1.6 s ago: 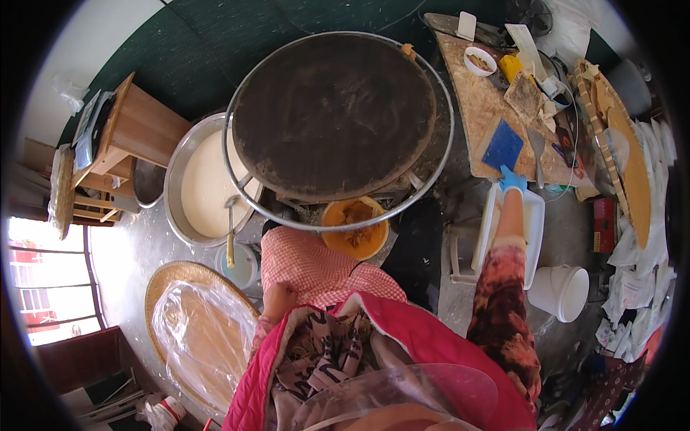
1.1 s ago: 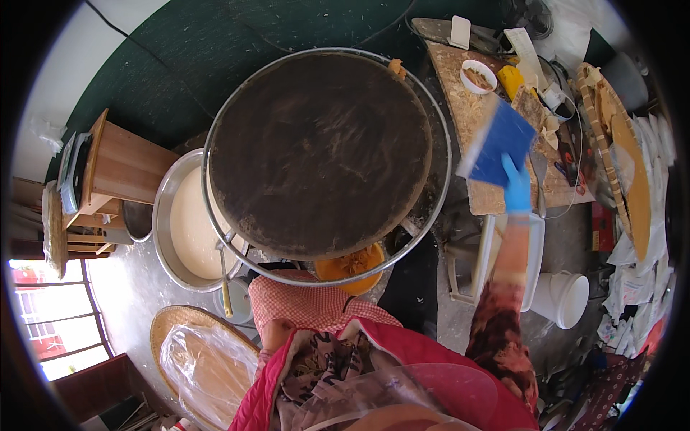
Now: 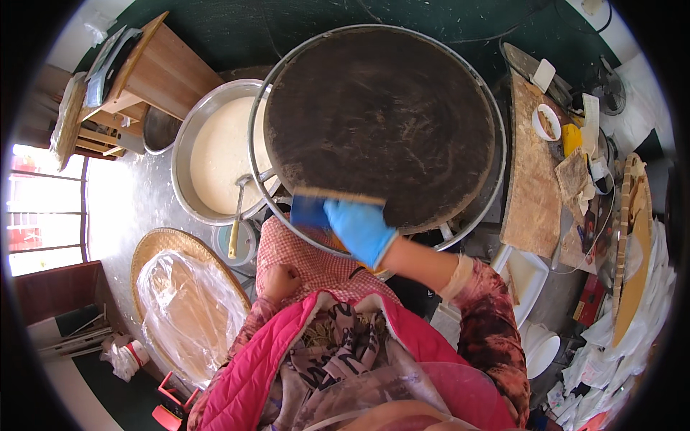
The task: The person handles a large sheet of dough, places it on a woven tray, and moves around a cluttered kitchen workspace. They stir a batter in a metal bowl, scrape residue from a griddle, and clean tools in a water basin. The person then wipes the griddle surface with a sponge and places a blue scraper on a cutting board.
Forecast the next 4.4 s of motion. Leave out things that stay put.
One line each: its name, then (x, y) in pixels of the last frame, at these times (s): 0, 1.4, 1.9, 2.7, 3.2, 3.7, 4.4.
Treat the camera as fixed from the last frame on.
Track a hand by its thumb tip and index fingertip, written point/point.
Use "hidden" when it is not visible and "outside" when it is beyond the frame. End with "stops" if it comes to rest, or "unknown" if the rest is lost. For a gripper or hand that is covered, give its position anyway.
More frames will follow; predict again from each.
dark blue scraper: (329, 211) (356, 26) (537, 213) stops
square beige wiping pad: (572, 179) (572, 179) (572, 179) (578, 184) (513, 214) (388, 117) (438, 199)
left hand: (297, 278)/(295, 277) (292, 275)/(292, 274) (296, 266)/(294, 264) (319, 269)/(318, 266) (367, 264)/(375, 251) (294, 221)/(299, 221) (289, 216)/(295, 217)
right hand: (343, 191)/(341, 188) (371, 42)/(365, 34) (542, 212)/(554, 214) (568, 213)/(566, 204) (500, 227)/(504, 212) (354, 134)/(358, 126) (400, 221)/(412, 188)

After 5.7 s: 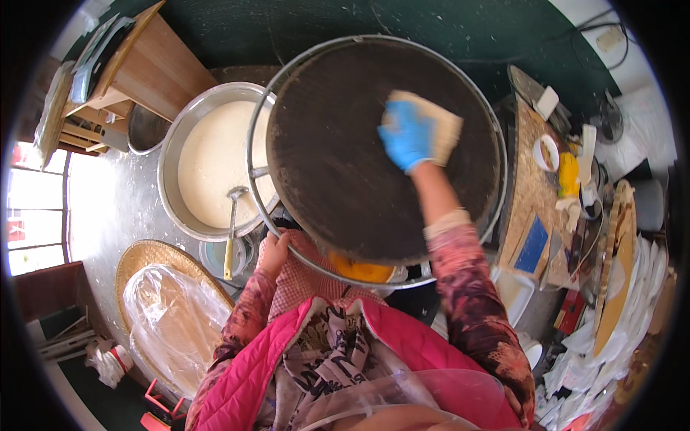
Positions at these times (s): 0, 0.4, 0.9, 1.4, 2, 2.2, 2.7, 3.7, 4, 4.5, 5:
square beige wiping pad: (428, 127) (431, 187) (306, 111) (478, 168) (497, 188) (523, 180) (550, 167) (547, 186) stops
wooden T-shaped spreader with metal handle: (497, 303) (497, 303) (497, 303) hidden hidden hidden hidden (506, 296) (504, 300) (504, 306) (507, 321)
metal ladle with yellowish handle: (232, 232) (232, 232) (232, 232) (232, 232) (232, 232) (232, 232) (232, 232) (231, 214) (230, 212) (239, 242) (239, 242)
left hand: (287, 233)/(288, 230) (280, 229)/(280, 225) (282, 236)/(281, 234) (277, 224)/(276, 220) (267, 205)/(270, 206) (267, 210)/(271, 214) (266, 223)/(270, 225) (224, 237)/(221, 228) (225, 234)/(222, 225) (345, 288)/(352, 283) (470, 338)/(466, 336)
right hand: (391, 132)/(398, 117) (387, 207)/(394, 175) (270, 136)/(272, 112) (442, 158)/(460, 142) (475, 177)/(487, 162) (536, 176)/(536, 169) (543, 166)/(554, 156) (480, 316)/(491, 313) (478, 322)/(491, 318) (481, 314)/(478, 313) (480, 328)/(475, 315)

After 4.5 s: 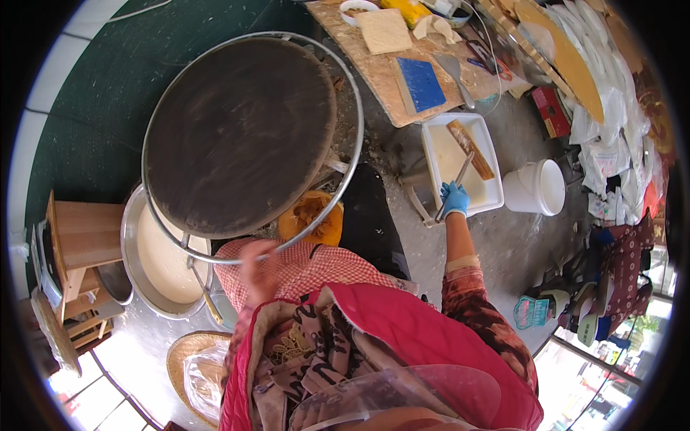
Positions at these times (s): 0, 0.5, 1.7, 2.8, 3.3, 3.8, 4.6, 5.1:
dark blue scraper: (418, 84) (418, 84) (504, 125) (491, 172) (480, 173) (475, 177) (490, 190) (484, 163)
wooden T-shaped spreader with metal handle: (470, 155) (484, 161) (471, 146) (487, 149) (475, 148) (472, 149) (468, 127) (485, 128)
left hand: (271, 255)/(268, 247) (447, 205)/(445, 208) (442, 184)/(437, 191) (445, 182)/(439, 187) (435, 186)/(429, 184) (435, 186)/(431, 183) (410, 142)/(409, 140) (437, 146)/(433, 148)
right hand: (453, 179)/(450, 181) (451, 190)/(437, 184) (500, 142)/(501, 137) (496, 185)/(499, 181) (485, 185)/(486, 182) (484, 189)/(484, 183) (492, 192)/(493, 192) (485, 173)/(490, 175)

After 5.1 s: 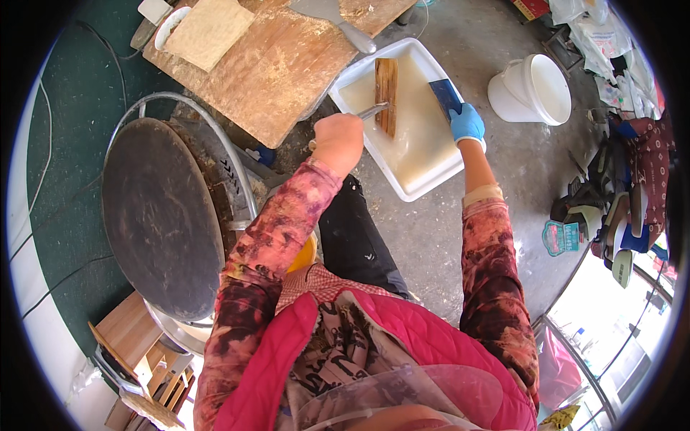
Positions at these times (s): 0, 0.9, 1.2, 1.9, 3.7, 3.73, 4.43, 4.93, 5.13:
dark blue scraper: (445, 98) (450, 109) (458, 116) (477, 129) (429, 132) (430, 131) (445, 138) (413, 139) (404, 135)
bright blue scraper: hidden (435, 150) (435, 150) (420, 154) (400, 135) (400, 135) (429, 126) (398, 152) (402, 155)
wooden T-shaped spreader with metal handle: (382, 105) (381, 103) (381, 106) (371, 80) stops
left hand: (351, 128)/(348, 131) (346, 126)/(346, 129) (337, 121)/(337, 124) (397, 170)/(396, 166) (393, 134)/(386, 134) (393, 134)/(386, 133) (407, 142)/(408, 131) (398, 165)/(406, 160) (407, 174)/(414, 168)
right hand: (451, 110)/(460, 109) (455, 114)/(462, 114) (465, 119)/(470, 116) (481, 137)/(482, 135) (429, 140)/(437, 143) (431, 139)/(439, 142) (448, 134)/(454, 136) (436, 150)/(438, 143) (422, 145)/(424, 140)

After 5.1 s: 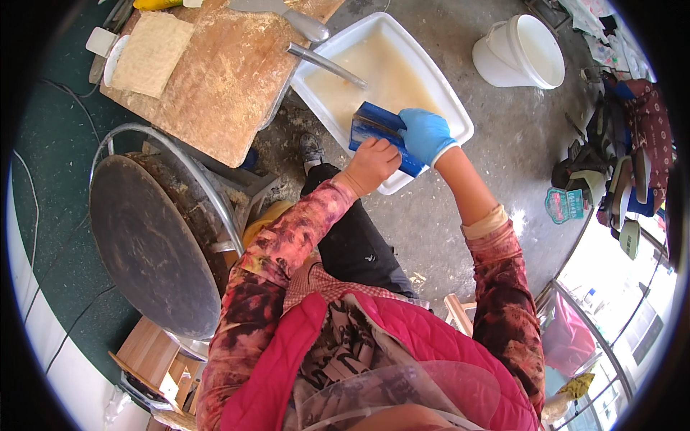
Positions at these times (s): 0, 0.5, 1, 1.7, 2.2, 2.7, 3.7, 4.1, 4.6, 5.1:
dark blue scraper: (383, 122) (380, 122) (385, 112) (402, 117) (383, 123) (388, 110) (384, 116) (388, 101) (382, 115) (385, 119)
bright blue scraper: (383, 144) (398, 153) (369, 124) (366, 130) (357, 123) (372, 135) (363, 139) (357, 133) stops
left hand: (391, 165)/(398, 157) (386, 156)/(392, 149) (368, 135)/(352, 124) (367, 140)/(365, 139) (369, 137)/(368, 134) (373, 147)/(372, 143) (365, 155)/(363, 149) (356, 151)/(353, 145) (359, 149)/(355, 141) (364, 144)/(359, 141)
right hand: (404, 130)/(406, 125) (406, 138)/(410, 129) (399, 122)/(404, 118) (415, 129)/(423, 126) (401, 140)/(408, 131) (402, 121)/(410, 116) (396, 133)/(404, 127) (403, 116)/(409, 109) (398, 130)/(406, 125) (402, 137)/(409, 131)

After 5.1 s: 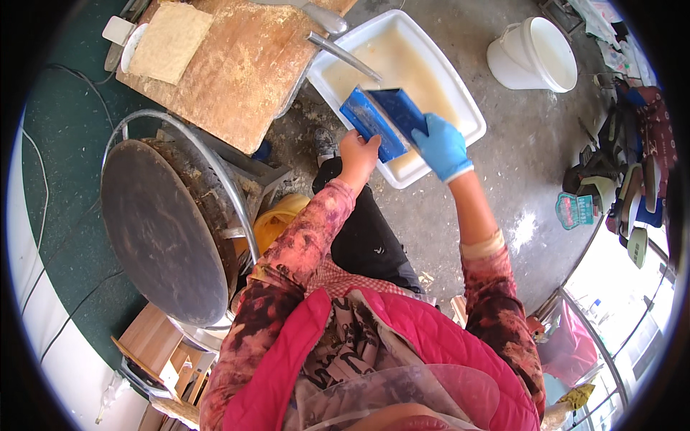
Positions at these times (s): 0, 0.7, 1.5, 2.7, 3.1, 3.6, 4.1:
dark blue scraper: (399, 113) (432, 77) (419, 67) (414, 148) (411, 148) (417, 156) (417, 177)
bright blue scraper: (372, 124) (368, 132) (363, 138) (363, 134) (362, 135) (360, 133) (380, 120)
left hand: (377, 138)/(372, 135) (369, 151)/(365, 144) (366, 158)/(362, 151) (367, 153)/(362, 145) (365, 153)/(360, 146) (363, 152)/(359, 143) (375, 160)/(369, 140)
right hand: (415, 132)/(422, 126) (442, 80)/(452, 79) (439, 65)/(444, 53) (441, 140)/(450, 128) (436, 131)/(447, 118) (449, 120)/(458, 124) (449, 126)/(455, 125)

